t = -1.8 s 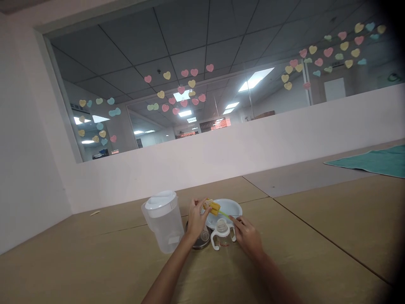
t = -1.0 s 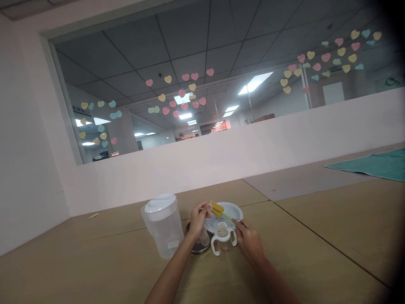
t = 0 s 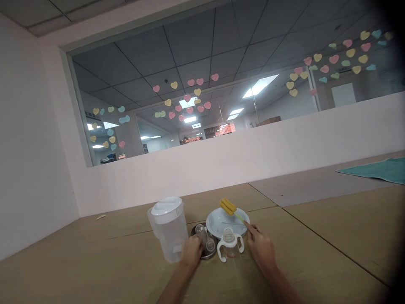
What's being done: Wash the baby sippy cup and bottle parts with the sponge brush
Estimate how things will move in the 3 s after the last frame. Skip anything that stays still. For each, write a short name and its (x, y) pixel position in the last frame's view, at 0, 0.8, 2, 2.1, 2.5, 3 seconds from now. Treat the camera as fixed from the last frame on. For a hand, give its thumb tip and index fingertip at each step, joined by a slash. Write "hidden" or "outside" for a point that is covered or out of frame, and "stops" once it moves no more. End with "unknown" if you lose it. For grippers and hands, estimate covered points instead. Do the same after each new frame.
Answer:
yellow sponge brush with green handle: (233, 212) (236, 211) (227, 219) stops
white screw collar with nipple: hidden hidden (199, 222) (201, 232) (203, 240) (203, 239)
left hand: (203, 244)/(204, 250) (233, 229)/(226, 227) (202, 223)/(200, 216) (202, 233)/(201, 224) (202, 246)/(202, 233) (202, 241)/(202, 234)

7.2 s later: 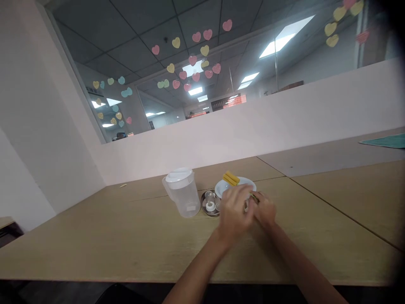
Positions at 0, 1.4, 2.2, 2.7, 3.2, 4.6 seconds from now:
yellow sponge brush with green handle: (235, 182) (233, 188) (240, 187) (270, 182) (258, 194) (256, 191)
clear sippy cup with white handles: (247, 205) (210, 181) (219, 178) (220, 186) (235, 208) (238, 211)
left hand: (254, 202)/(255, 190) (216, 182)/(219, 174) (223, 175)/(229, 174) (227, 187)/(217, 177) (240, 211)/(232, 193) (215, 208)/(220, 206)
right hand: (252, 198)/(247, 191) (253, 198)/(248, 196) (262, 196)/(256, 196) (271, 195)/(267, 196) (256, 205)/(256, 209) (251, 196)/(249, 196)

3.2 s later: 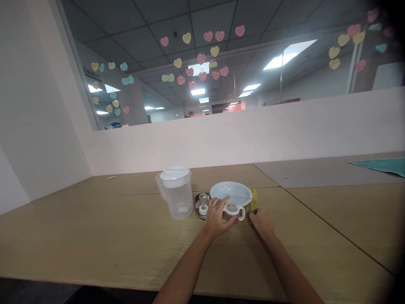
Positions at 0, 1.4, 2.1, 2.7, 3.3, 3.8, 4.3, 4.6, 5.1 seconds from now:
yellow sponge brush with green handle: (254, 201) (246, 210) stops
clear straw with round disc: hidden hidden (210, 202) (206, 176) (217, 152) (221, 179) (219, 191) (221, 194) (223, 196)
thin wire straw brush: (239, 198) (236, 199) (235, 201) (240, 184) (227, 150) (230, 164) (228, 180) (230, 185) (229, 188)
left hand: (237, 217)/(230, 198) (210, 212)/(214, 210) (207, 200)/(209, 201) (206, 178)/(208, 179) (219, 155)/(222, 157) (221, 180)/(224, 182) (221, 190)/(224, 192) (223, 194)/(226, 195) (225, 195)/(227, 195)
right hand: (251, 212)/(251, 216) (248, 202)/(245, 202) (248, 202)/(245, 203) (255, 183)/(252, 184) (249, 134)/(249, 134) (248, 149)/(250, 145) (243, 172)/(244, 166) (241, 180)/(240, 175) (241, 184)/(241, 184)

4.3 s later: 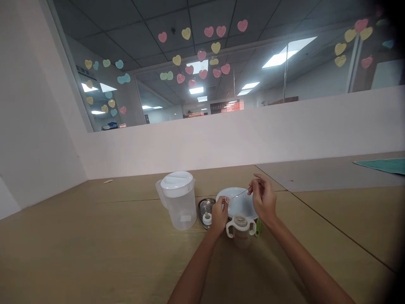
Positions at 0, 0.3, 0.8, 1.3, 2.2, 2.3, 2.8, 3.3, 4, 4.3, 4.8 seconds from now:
clear straw with round disc: (226, 201) (228, 204) (230, 205) (228, 203) (228, 203) (223, 205) (231, 202) (245, 199) (243, 195) (241, 194) (244, 193)
thin wire straw brush: (240, 193) (241, 198) (240, 202) (236, 201) (238, 200) (242, 198) (243, 196) (250, 197) (251, 196) stops
left hand: (227, 200)/(231, 201) (230, 203)/(233, 204) (232, 204)/(234, 204) (229, 202)/(230, 203) (228, 206)/(230, 197) (225, 208)/(227, 196) (232, 203)/(232, 196) (249, 198)/(249, 198) (250, 196)/(249, 194) (245, 195)/(244, 193) (246, 194)/(245, 193)
right hand: (255, 181)/(255, 174) (251, 190)/(250, 183) (252, 194)/(251, 194) (246, 197)/(244, 197) (249, 193)/(247, 193) (256, 192)/(254, 188) (258, 190)/(257, 187) (254, 190)/(251, 191) (248, 194)/(242, 191) (250, 196)/(243, 193) (259, 195)/(253, 192)

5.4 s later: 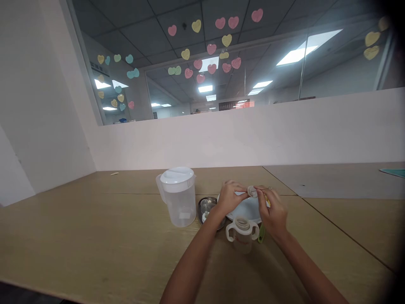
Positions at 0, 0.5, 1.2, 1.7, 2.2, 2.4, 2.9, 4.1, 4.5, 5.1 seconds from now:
white screw collar with nipple: (206, 217) (206, 217) (206, 217) (206, 217) (206, 217) (206, 217) (206, 217) (210, 207) (236, 183) (255, 193)
clear straw with round disc: (251, 192) (253, 195) (240, 200) (239, 198) (236, 178) (245, 185) (245, 205) (244, 219) stops
thin wire straw brush: (259, 193) (266, 194) (278, 188) (254, 203) (253, 202) (254, 202) (256, 203) (239, 205) stops
left hand: (254, 193)/(253, 193) (253, 195)/(253, 196) (237, 200)/(239, 200) (239, 198)/(239, 200) (240, 181)/(242, 182) (246, 190)/(249, 193) (248, 206)/(252, 207) (208, 206)/(211, 202) (233, 182)/(233, 184) (253, 190)/(256, 192)
right hand: (261, 193)/(254, 190) (270, 193)/(263, 195) (284, 188)/(279, 188) (261, 200)/(258, 202) (260, 198)/(258, 203) (261, 198)/(259, 201) (262, 198)/(259, 200) (257, 189)/(254, 191) (226, 191)/(221, 179) (248, 196)/(252, 180)

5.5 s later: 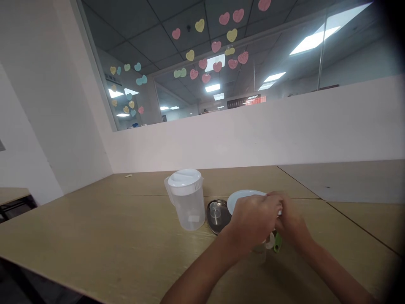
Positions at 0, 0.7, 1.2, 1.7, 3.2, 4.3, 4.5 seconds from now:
clear sippy cup with white handles: (261, 248) (253, 241) (253, 242) (249, 238) (244, 233) stops
white screw collar with nipple: (279, 211) (255, 228) (255, 229) (251, 226) (248, 221) stops
clear dome bottle cap: (216, 209) (216, 209) (216, 209) (216, 209) (216, 209) (220, 209) (224, 209)
left hand: (277, 211)/(280, 202) (260, 249)/(241, 212) (263, 251)/(245, 222) (255, 243)/(243, 220) (253, 241)/(243, 222) (223, 214)/(221, 203) (230, 213)/(221, 200)
right hand: (268, 207)/(267, 198) (252, 222)/(249, 215) (264, 224)/(259, 216) (259, 229)/(252, 225) (242, 220)/(250, 207) (241, 223)/(247, 213) (241, 223)/(250, 207)

